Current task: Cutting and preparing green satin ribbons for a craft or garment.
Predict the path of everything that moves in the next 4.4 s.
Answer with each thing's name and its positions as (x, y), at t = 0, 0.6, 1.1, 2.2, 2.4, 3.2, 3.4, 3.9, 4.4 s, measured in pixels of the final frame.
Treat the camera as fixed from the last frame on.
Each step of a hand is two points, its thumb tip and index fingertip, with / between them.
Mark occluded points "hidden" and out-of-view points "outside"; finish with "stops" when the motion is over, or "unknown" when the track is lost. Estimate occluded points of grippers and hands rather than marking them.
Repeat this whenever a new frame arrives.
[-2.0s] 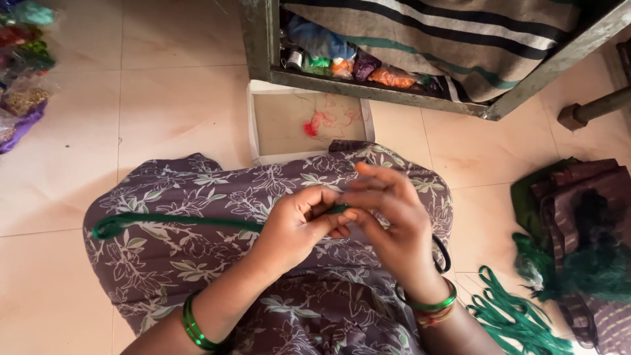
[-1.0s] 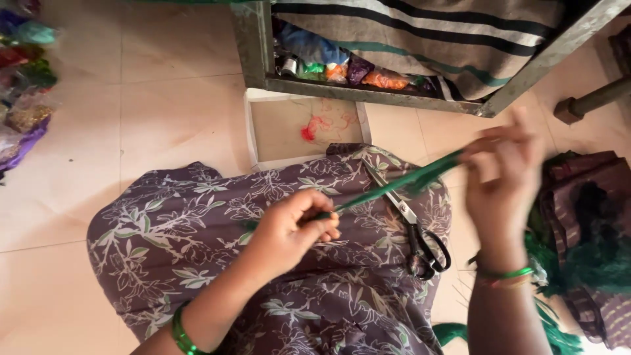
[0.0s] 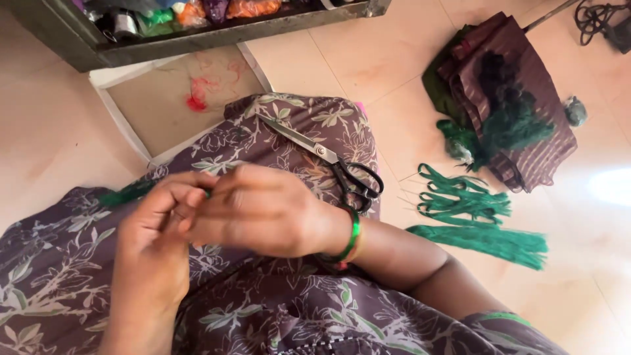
thin green thread bundle: (148, 187) (377, 170) (529, 205) hidden hidden hidden hidden hidden hidden
thick green thread skein: (483, 242) (483, 242) (483, 242) (402, 211) (357, 213) (118, 50) (127, 99) (80, 72) (99, 95)
left hand: (191, 196)/(198, 193) (220, 204)/(203, 166) (217, 197)/(206, 168) (231, 215)/(227, 185) (319, 268)/(337, 202) (137, 80)/(99, 57) (87, 43)/(65, 13) (5, 45)/outside (25, 19)/outside
right hand: (216, 234)/(188, 232) (485, 169)/(474, 151) (480, 181)/(483, 181) (435, 225)/(436, 226) (423, 202)/(396, 182) (213, 91)/(199, 76) (156, 78)/(143, 59) (271, 72)/(264, 70) (217, 56)/(209, 51)

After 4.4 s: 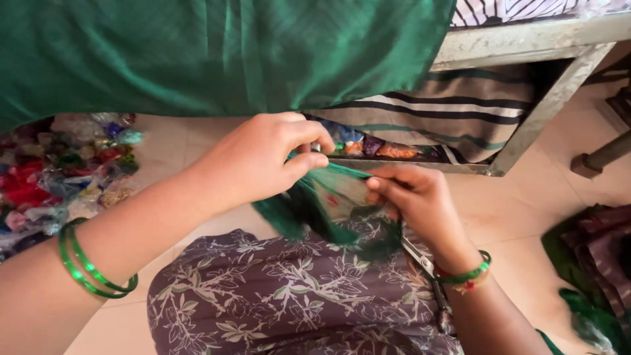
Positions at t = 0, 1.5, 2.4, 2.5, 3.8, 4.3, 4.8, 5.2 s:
thick green thread skein: (320, 192) (330, 215) (333, 241) (321, 246) (342, 181) (330, 184) (312, 189) (286, 197)
thin green thread bundle: hidden hidden hidden hidden (105, 232) (132, 265) (162, 301) (188, 311)
left hand: (325, 165)/(324, 154) (337, 182)/(343, 186) (299, 262)/(298, 272) (282, 275)/(282, 285) (49, 223)/(60, 230) (83, 211)/(87, 214) (199, 317)/(183, 327) (319, 234)/(314, 187)
right hand: (370, 184)/(366, 180) (389, 217)/(382, 219) (409, 256)/(406, 259) (404, 247)/(401, 251) (423, 160)/(423, 169) unknown

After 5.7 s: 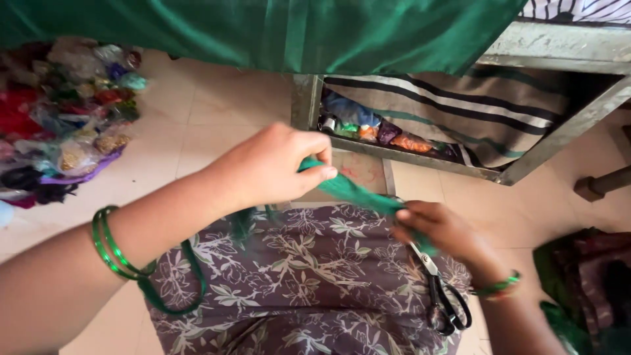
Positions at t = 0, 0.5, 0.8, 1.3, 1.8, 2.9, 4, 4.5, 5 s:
thick green thread skein: (350, 192) (322, 171) (316, 149) (335, 146) (322, 154) (334, 181) hidden hidden hidden
thin green thread bundle: hidden hidden hidden hidden hidden hidden (235, 143) (207, 98) (195, 109)
left hand: (335, 175)/(326, 167) (344, 139)/(335, 121) (328, 110)/(322, 109) (339, 135)/(334, 122) (355, 116)/(349, 98) (324, 160)/(320, 170) (227, 113)/(229, 122) (193, 79)/(198, 87) (184, 82)/(188, 88)
right hand: (404, 212)/(395, 217) (354, 159)/(352, 149) (366, 162)/(363, 152) (417, 152)/(413, 151) (377, 168)/(378, 169) (427, 198)/(419, 201) unknown

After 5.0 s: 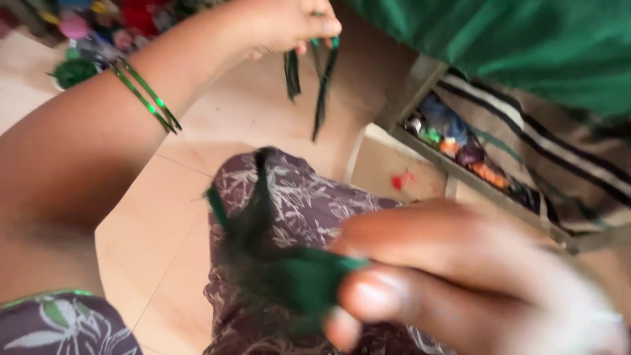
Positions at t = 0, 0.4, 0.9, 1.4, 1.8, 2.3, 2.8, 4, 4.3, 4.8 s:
thin green thread bundle: (330, 54) (363, 64) (439, 110) (440, 109) (423, 104) (448, 256) (472, 276) (441, 253) (442, 256) (452, 255)
pink comb: hidden hidden hidden hidden hidden hidden (486, 297) (518, 284) (508, 286) (518, 294)
left hand: (337, 23)/(333, 31) (375, 38)/(370, 49) (441, 91)/(428, 100) (488, 29)/(460, 72) (419, 74)/(421, 58) (386, 230)/(388, 225) (435, 262)/(429, 257) (391, 237)/(399, 225) (390, 237)/(398, 225) (409, 237)/(417, 228)

